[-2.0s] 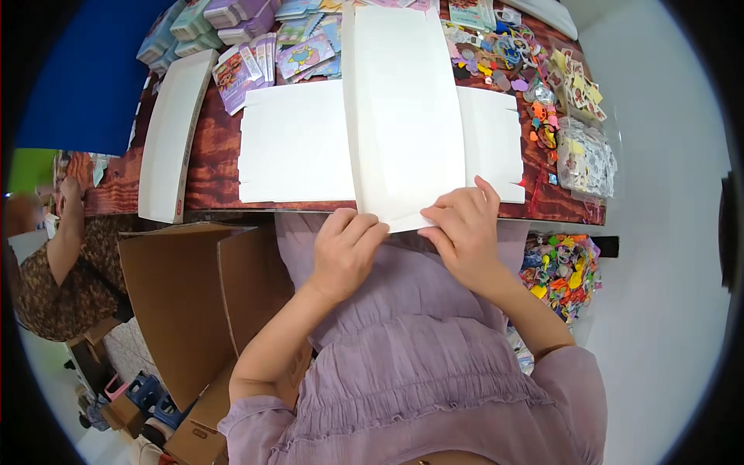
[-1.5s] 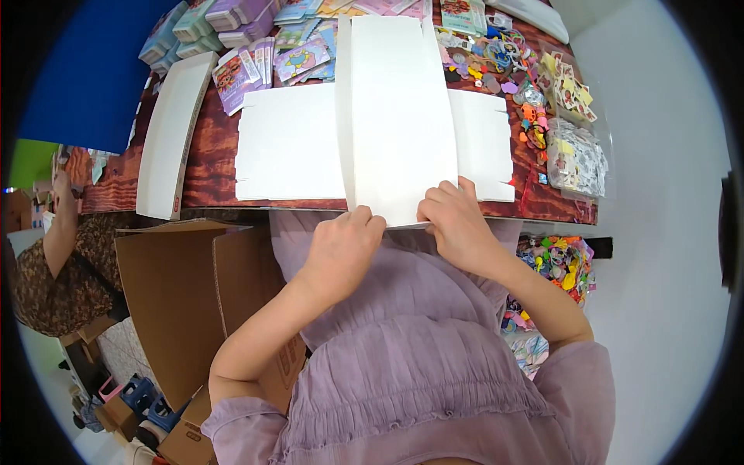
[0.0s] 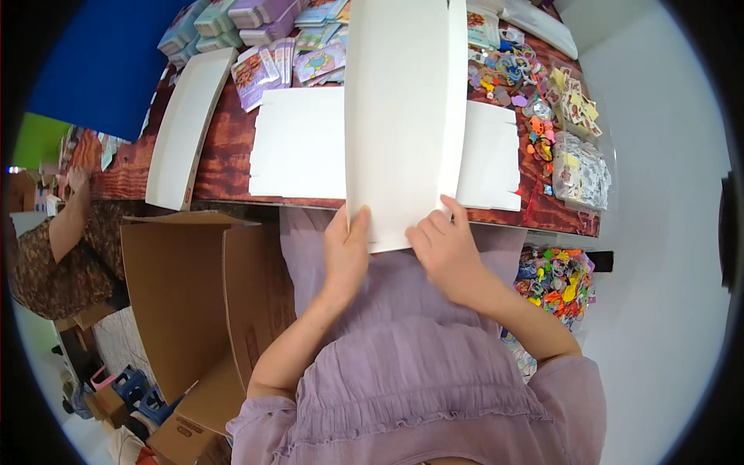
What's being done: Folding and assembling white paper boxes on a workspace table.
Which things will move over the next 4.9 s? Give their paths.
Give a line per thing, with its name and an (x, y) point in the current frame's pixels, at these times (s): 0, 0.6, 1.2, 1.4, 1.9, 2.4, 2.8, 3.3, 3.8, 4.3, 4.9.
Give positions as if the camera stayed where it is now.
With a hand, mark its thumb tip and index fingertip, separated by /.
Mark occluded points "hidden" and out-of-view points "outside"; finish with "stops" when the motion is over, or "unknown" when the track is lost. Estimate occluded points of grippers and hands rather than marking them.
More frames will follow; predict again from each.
white paper box tray: (403, 119) (413, 180) (417, 188) (415, 188) (417, 196) (418, 195) (417, 196) (416, 197) (417, 192) (418, 198) (419, 202)
left hand: (363, 208)/(371, 206) (364, 118)/(347, 114) (379, 99)/(375, 91) (386, 105)/(380, 91) (387, 107)/(392, 99) (389, 97)/(392, 92) (384, 89)/(387, 73) (389, 93)/(397, 70) (392, 97)/(392, 77) (390, 101)/(392, 93) (399, 100)/(386, 95)
right hand: (423, 251)/(414, 235) (458, 95)/(473, 86) (455, 100)/(460, 96) (458, 98)/(461, 97) (453, 102)/(453, 100) (445, 107)/(449, 105) (444, 110)/(447, 104) (446, 111)/(445, 105) (437, 103)/(428, 89) (448, 126)/(445, 83) (444, 107)/(446, 82)

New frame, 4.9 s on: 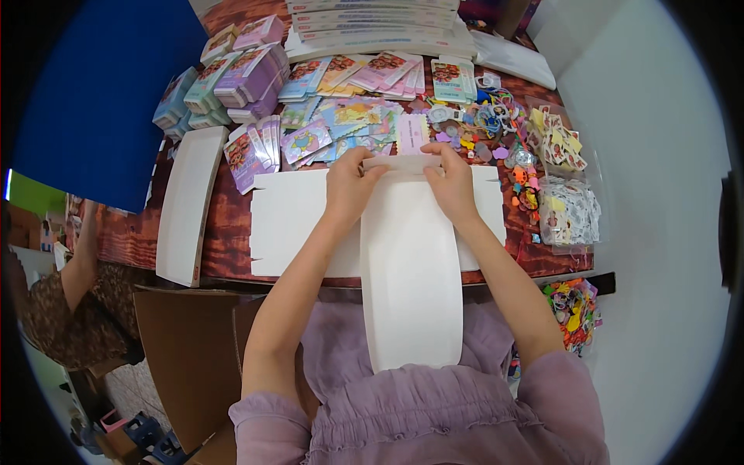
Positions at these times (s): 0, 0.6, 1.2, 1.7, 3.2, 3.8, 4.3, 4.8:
white paper box tray: (410, 266) (412, 265) (410, 266) (411, 268) (407, 271) (405, 272) (393, 211) outside
left hand: (382, 169)/(370, 165) (383, 169)/(373, 165) (379, 175)/(376, 168) (380, 176)/(374, 170) (370, 182)/(369, 178) (370, 184)/(372, 181) (325, 142)/(323, 143) (268, 5)/(272, 11)
right hand: (427, 170)/(426, 144) (447, 169)/(452, 158) (435, 161)/(438, 162) (422, 175)/(418, 168) (415, 170)/(408, 169) (405, 185)/(402, 178) (396, 231)/(401, 175) (463, 7)/outside

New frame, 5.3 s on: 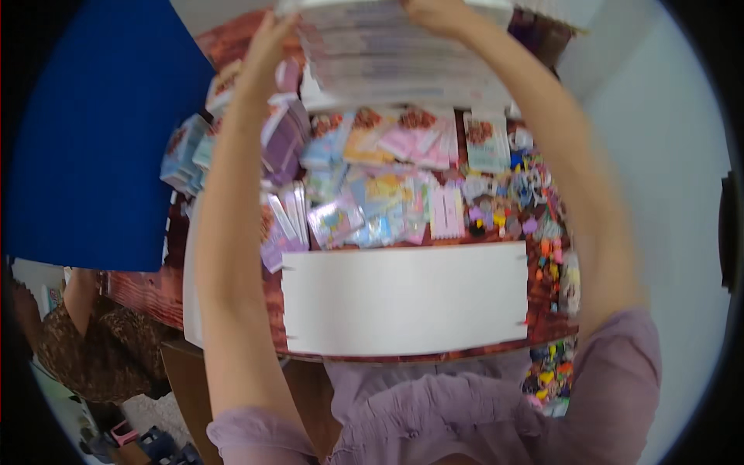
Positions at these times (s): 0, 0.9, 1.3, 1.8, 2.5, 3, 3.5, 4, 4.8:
white paper box blanks with printed edges: (405, 300) (405, 300) (405, 300) (405, 300) (420, 295) (421, 300) (412, 286) stops
left hand: (307, 12)/(295, 8) (405, 340)/(426, 315) (408, 337)/(422, 314) (408, 334)/(418, 313) (410, 337)/(421, 320) (409, 343)/(421, 332) (415, 315)/(408, 314) (390, 311)/(393, 274) (416, 292)/(412, 255)
right hand: (412, 9)/outside (481, 334)/(467, 309) (477, 330)/(472, 313) (483, 333)/(471, 312) (482, 335)/(473, 317) (463, 333)/(465, 329) (445, 322)/(449, 315) (439, 301)/(443, 296) (420, 293)/(413, 272)

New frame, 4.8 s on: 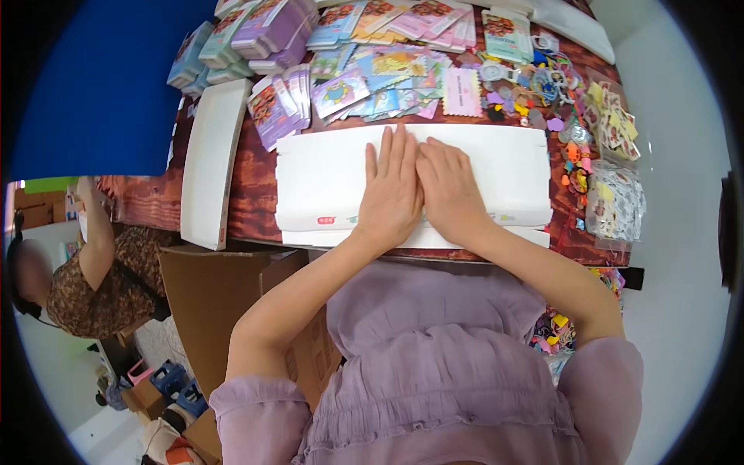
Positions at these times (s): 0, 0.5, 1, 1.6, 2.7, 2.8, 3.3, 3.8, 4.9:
white paper box blanks with printed edges: (413, 178) (393, 179) (407, 177) (416, 176) (327, 158) (360, 139) (446, 163) (438, 184) (424, 169)
left hand: (419, 182)/(413, 138) (339, 182)/(346, 147) (389, 176)/(376, 139) (382, 181)/(358, 133) (327, 234)/(322, 197) (332, 196)/(337, 162) (418, 130)/(424, 123) (431, 169)/(433, 148) (407, 206)/(412, 196)
right hand: (423, 181)/(414, 155) (425, 186)/(407, 163) (415, 193)/(397, 174) (453, 223)/(435, 173) (451, 132)/(419, 102) (452, 137)/(437, 117) (507, 218)/(500, 202) (466, 241)/(466, 231) (450, 195)/(443, 178)

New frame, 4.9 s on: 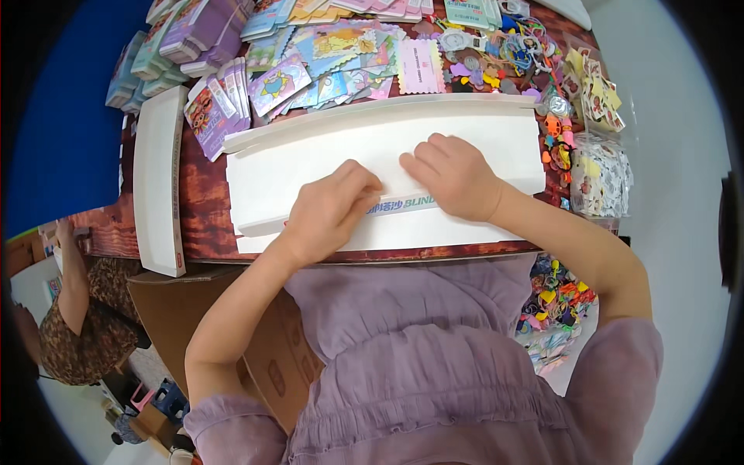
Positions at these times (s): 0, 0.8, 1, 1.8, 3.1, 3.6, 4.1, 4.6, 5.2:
white paper box blanks with printed edges: (386, 159) (397, 160) (393, 159) (367, 159) (377, 147) (381, 147) (378, 167) (383, 177) (389, 184)
left hand: (371, 204)/(376, 192) (410, 182)/(412, 165) (411, 171)/(415, 137) (335, 185)/(346, 162) (316, 170)/(311, 127) (299, 118)/(299, 106) (337, 228)/(319, 195) (356, 280)/(346, 253) (344, 299)/(353, 287)
right hand: (420, 185)/(409, 167) (414, 168)/(404, 137) (459, 161)/(443, 135) (405, 156)/(403, 149) (318, 174)/(307, 156) (364, 226)/(361, 221) (448, 187)/(443, 177) (468, 263)/(454, 247) (479, 265)/(463, 260)

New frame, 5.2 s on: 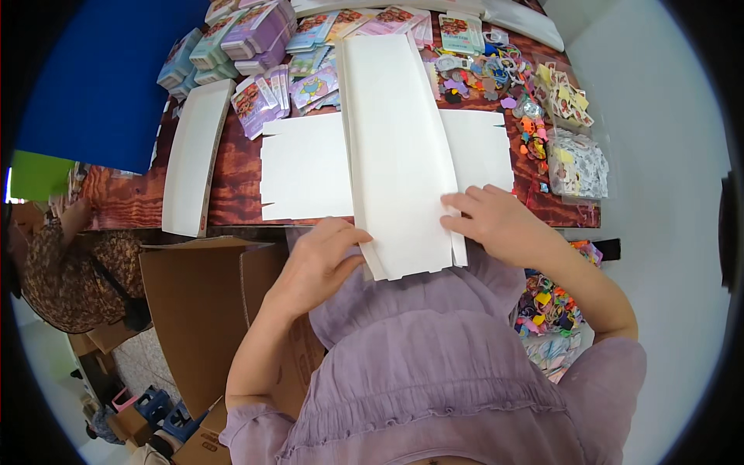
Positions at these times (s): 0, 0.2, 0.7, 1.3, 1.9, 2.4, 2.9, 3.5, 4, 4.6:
white paper box blanks with printed edges: (398, 157) (393, 155) (396, 141) (395, 140) (396, 148) stops
left hand: (354, 255)/(364, 239) (350, 241)/(346, 227) (383, 228)/(386, 223) (374, 242)/(382, 228) (381, 260)/(379, 225) (375, 263)/(381, 245) (377, 255)/(383, 237) (378, 254)/(391, 232) (365, 248)/(383, 230) (374, 249)/(383, 236)
right hand: (473, 233)/(458, 228) (465, 225)/(448, 218) (449, 224)/(447, 218) (443, 266)/(434, 230) (449, 256)/(442, 237) (451, 247)/(437, 233) (438, 243)/(434, 233) (432, 231)/(433, 211) (435, 248)/(425, 226) (432, 249)/(425, 234)

